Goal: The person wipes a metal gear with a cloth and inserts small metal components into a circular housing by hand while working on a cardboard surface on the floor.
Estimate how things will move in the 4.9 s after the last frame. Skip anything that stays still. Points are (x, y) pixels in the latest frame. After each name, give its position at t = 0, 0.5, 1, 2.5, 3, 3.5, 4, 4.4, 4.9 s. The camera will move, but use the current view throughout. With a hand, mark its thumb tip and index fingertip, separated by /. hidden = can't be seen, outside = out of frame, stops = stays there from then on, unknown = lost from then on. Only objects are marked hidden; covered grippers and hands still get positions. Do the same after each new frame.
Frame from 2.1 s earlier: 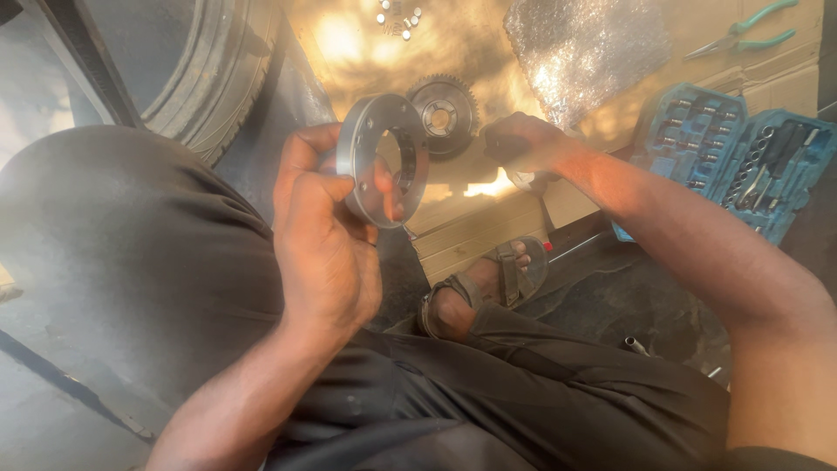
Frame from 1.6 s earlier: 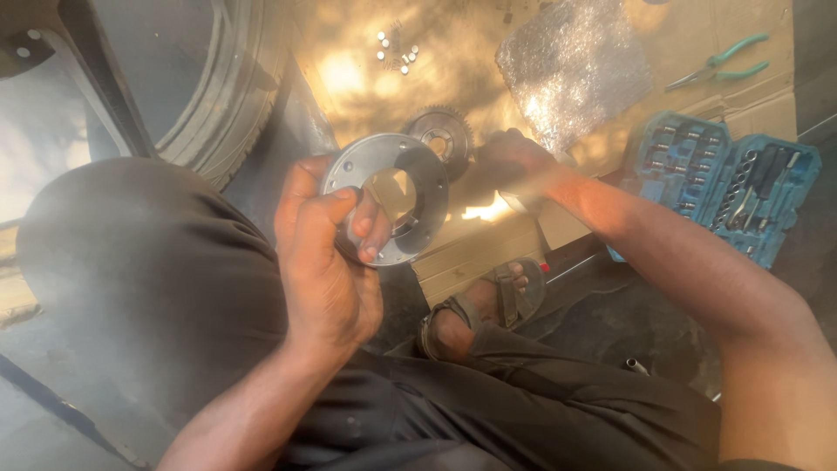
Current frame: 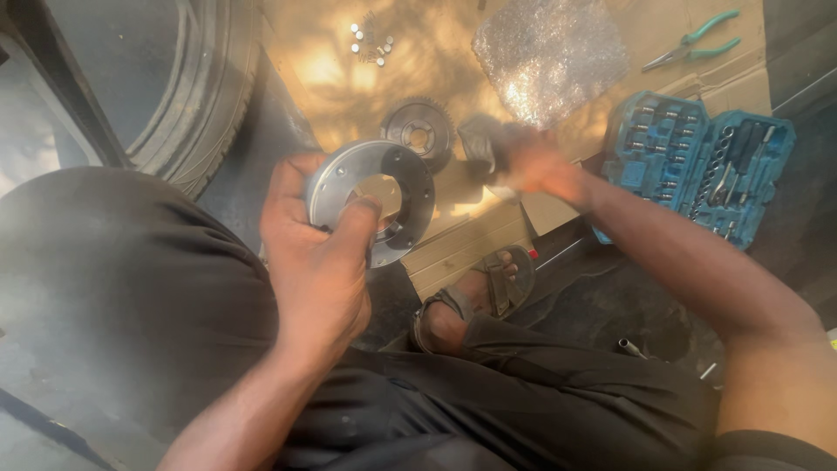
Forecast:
round metal ring housing with holes: (373, 203) (378, 205) (387, 229) (413, 237) (337, 206) (357, 214) (371, 217) (369, 216) (373, 223)
grey cloth rag: (481, 144) (438, 103) (349, 152) (355, 155) (372, 117) (374, 138) (371, 144) (374, 143) (367, 143)
left hand: (368, 200)/(349, 170) (347, 168)/(354, 172) (350, 169)/(372, 200) (369, 186)/(404, 214) (236, 169)/(288, 196) (279, 174)/(320, 202) (303, 176)/(348, 193) (300, 184)/(367, 191) (299, 195)/(375, 189)
right hand: (486, 177)/(485, 127) (485, 89)/(477, 91) (383, 205)/(361, 175) (395, 175)/(378, 154) (429, 134)/(409, 121) (406, 157)/(393, 130) (391, 171)/(381, 146) (396, 174)/(386, 155) (381, 187)/(366, 172)

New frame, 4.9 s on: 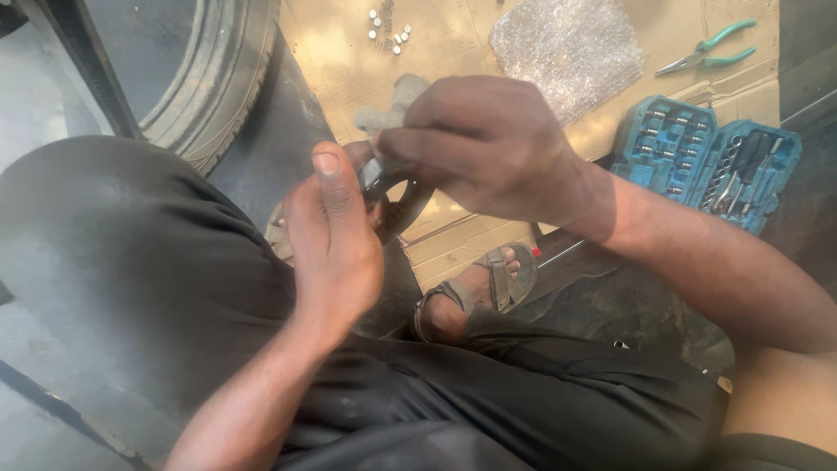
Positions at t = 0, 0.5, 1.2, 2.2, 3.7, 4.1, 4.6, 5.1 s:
round metal ring housing with holes: (394, 194) (400, 188) (393, 189) (342, 139) (274, 121) (281, 123) (384, 160) (386, 159)
grey cloth rag: (392, 111) (385, 116) (384, 116) (404, 133) (362, 120) (377, 124) (578, 82) (430, 100)
left hand: (325, 155)/(394, 162) (325, 142)/(392, 152) (321, 143)/(375, 162) (366, 137)/(332, 116) (305, 123)/(267, 104) (316, 126)/(272, 105) (302, 131)/(344, 139) (333, 136)/(352, 139)
right hand: (402, 159)/(390, 139) (402, 153)/(391, 128) (402, 154)/(400, 131) (410, 104)/(391, 69) (447, 149)/(432, 131) (464, 126)/(488, 109) (579, 61)/(570, 45) (439, 132)/(443, 103)

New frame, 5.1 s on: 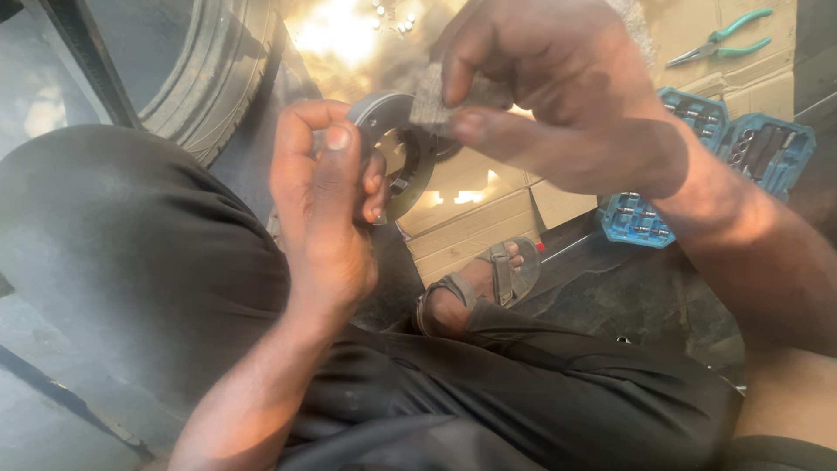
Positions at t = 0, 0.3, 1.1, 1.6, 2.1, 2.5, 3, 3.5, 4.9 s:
grey cloth rag: (438, 94) (420, 111) (391, 83) (394, 95) (387, 83) (377, 76) stops
left hand: (338, 131)/(357, 134) (352, 137)/(368, 135) (359, 137)/(370, 130) (357, 132)/(370, 136) (364, 133)/(371, 130) (364, 134)/(370, 128) (364, 134)/(370, 128) (363, 131)/(372, 132) (364, 127)/(371, 124)
right hand: (447, 127)/(452, 98) (418, 129)/(416, 92) (406, 139)/(402, 119) (404, 142)/(391, 113) (403, 124)/(407, 94) (402, 123)/(396, 103) (399, 122)/(394, 99) (403, 128)/(409, 108) (393, 133)/(380, 121)

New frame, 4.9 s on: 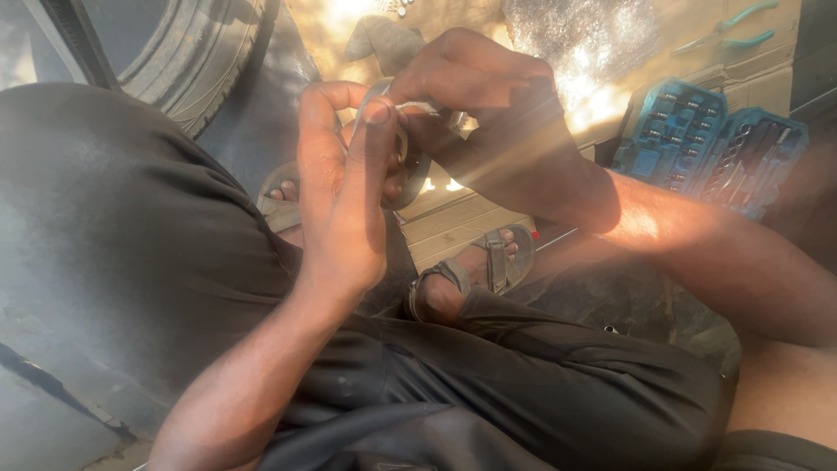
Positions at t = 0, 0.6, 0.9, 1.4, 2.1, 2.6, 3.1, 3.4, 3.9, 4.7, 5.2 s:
round metal ring housing with holes: (395, 141) (392, 144) (394, 144) (398, 145) (394, 145) (395, 145) (397, 142) (397, 149) (400, 140) (372, 141) (380, 146)
grey cloth rag: (396, 55) (399, 59) (403, 59) (403, 59) (384, 48) (384, 48) (392, 46) (398, 52) (399, 50) (440, 45) (450, 65)
left hand: (376, 108)/(380, 107) (392, 122)/(387, 110) (388, 123)/(393, 118) (382, 141)/(390, 117) (367, 134)/(389, 114) (369, 131)/(391, 111) (370, 129)/(389, 109) (364, 128)/(374, 118) (368, 126)/(390, 109) (282, 108)/(319, 131) (296, 111)/(323, 123)
right hand: (403, 117)/(393, 103) (413, 116)/(404, 98) (407, 115)/(410, 89) (418, 114)/(419, 89) (406, 108)/(406, 103) (415, 111)/(412, 95) (415, 103)/(422, 93) (416, 113)/(408, 106) (427, 104)/(441, 101) (472, 65)/(463, 56) (443, 99)/(449, 88)

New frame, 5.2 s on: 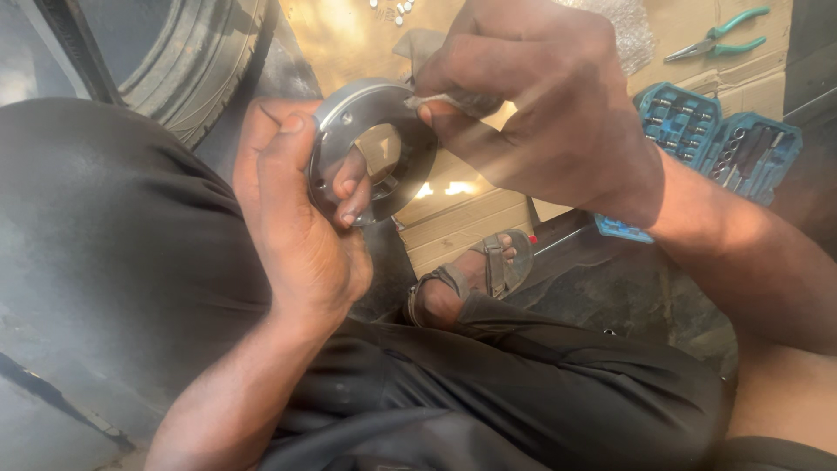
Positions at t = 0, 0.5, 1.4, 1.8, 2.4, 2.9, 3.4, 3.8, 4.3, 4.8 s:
round metal ring housing with holes: (373, 153) (373, 145) (350, 144) (343, 141) (330, 136) (338, 136) (320, 132) (334, 139) (330, 123) (322, 130)
grey cloth rag: (438, 72) (395, 39) (411, 56) (393, 37) (444, 88) (455, 109) (395, 73) hidden hidden hidden
left hand: (289, 121)/(316, 132) (296, 125)/(323, 138) (241, 125)/(302, 135) (232, 122)/(302, 133) (193, 123)/(271, 112) (204, 133)/(276, 126) (190, 133)/(272, 128) (205, 138)/(286, 132) (186, 137)/(280, 125) (181, 131)/(266, 114)
right hand: (433, 106)/(438, 95) (412, 84)/(425, 75) (415, 131)/(427, 121) (431, 139)/(423, 139) (436, 79)/(442, 68) (425, 114)/(420, 100) (393, 130)/(405, 130) (397, 139)/(419, 139) (432, 102)/(440, 98) (420, 104)/(430, 92)

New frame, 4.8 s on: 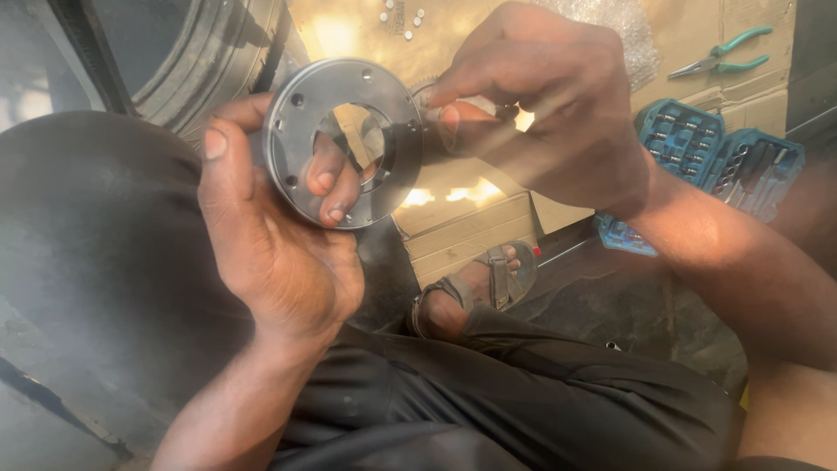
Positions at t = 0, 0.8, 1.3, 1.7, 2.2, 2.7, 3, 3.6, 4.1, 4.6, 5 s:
round metal ring housing with holes: (344, 144) (351, 147) (360, 159) (370, 149) (361, 149) (350, 137) (364, 135) (366, 128) (367, 133) (367, 141) (372, 139)
grey cloth rag: hidden (420, 91) (427, 90) (456, 123) (382, 134) (376, 138) (387, 133) (388, 123) (386, 128) stops
left hand: (209, 143)/(290, 127) (233, 139)/(310, 135) (285, 135)/(326, 141) (306, 150)/(334, 137) (260, 131)/(320, 140) (252, 139)/(302, 122) (283, 154)/(308, 116) (318, 164)/(318, 116) (316, 144)/(313, 115) (308, 138)/(320, 126) (282, 122)/(317, 120)
right hand: (440, 120)/(451, 110) (431, 152)/(403, 140) (403, 149)/(411, 123) (412, 127)/(422, 99) (416, 137)/(434, 104) (416, 133)/(404, 132) (404, 160)/(396, 126) (425, 141)/(406, 117) (428, 147)/(410, 124) (428, 123)/(419, 142) (419, 118)/(418, 145)

